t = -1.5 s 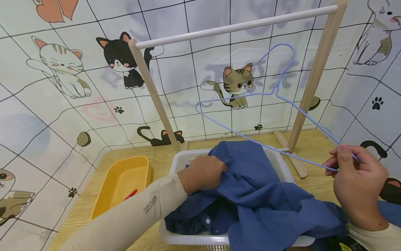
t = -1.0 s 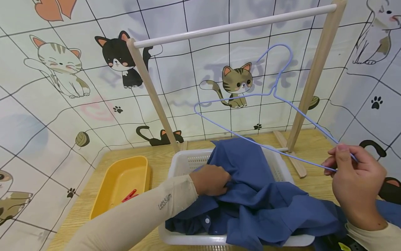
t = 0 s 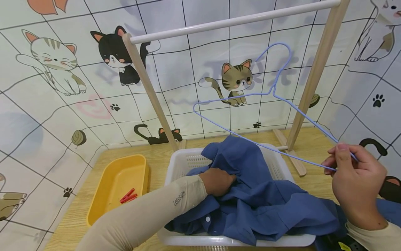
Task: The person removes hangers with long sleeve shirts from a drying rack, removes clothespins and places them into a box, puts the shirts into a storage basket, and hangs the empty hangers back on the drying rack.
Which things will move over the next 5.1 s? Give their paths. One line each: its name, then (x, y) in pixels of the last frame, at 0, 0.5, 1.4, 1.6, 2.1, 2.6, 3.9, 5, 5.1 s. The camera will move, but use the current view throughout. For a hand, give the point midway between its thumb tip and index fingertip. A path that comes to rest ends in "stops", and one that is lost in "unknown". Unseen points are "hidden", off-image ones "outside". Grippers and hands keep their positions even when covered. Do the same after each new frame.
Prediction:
left hand: (233, 186) (234, 185) (232, 149) (230, 151) (228, 148) (232, 163) (261, 180) (282, 224) (280, 221)

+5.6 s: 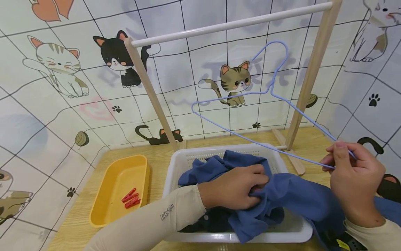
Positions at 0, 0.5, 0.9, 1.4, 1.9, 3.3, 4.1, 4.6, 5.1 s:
dark blue long sleeve shirt: (260, 197) (251, 194) (253, 193) (252, 194) (250, 196) (237, 190) (244, 191) (252, 189) (238, 204)
left hand: (261, 195) (261, 180) (249, 181) (245, 193) (254, 192) (230, 173) (237, 196) (253, 184) (282, 182)

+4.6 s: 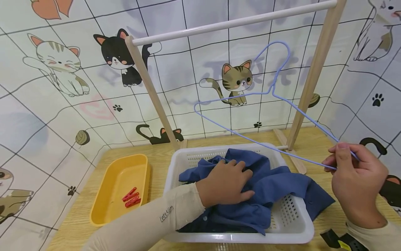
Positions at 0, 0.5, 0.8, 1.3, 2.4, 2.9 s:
dark blue long sleeve shirt: (254, 190) (239, 205) (239, 207) (230, 176) (240, 194) (243, 196)
left hand: (254, 184) (284, 182) (291, 185) (287, 183) (244, 184) (244, 192)

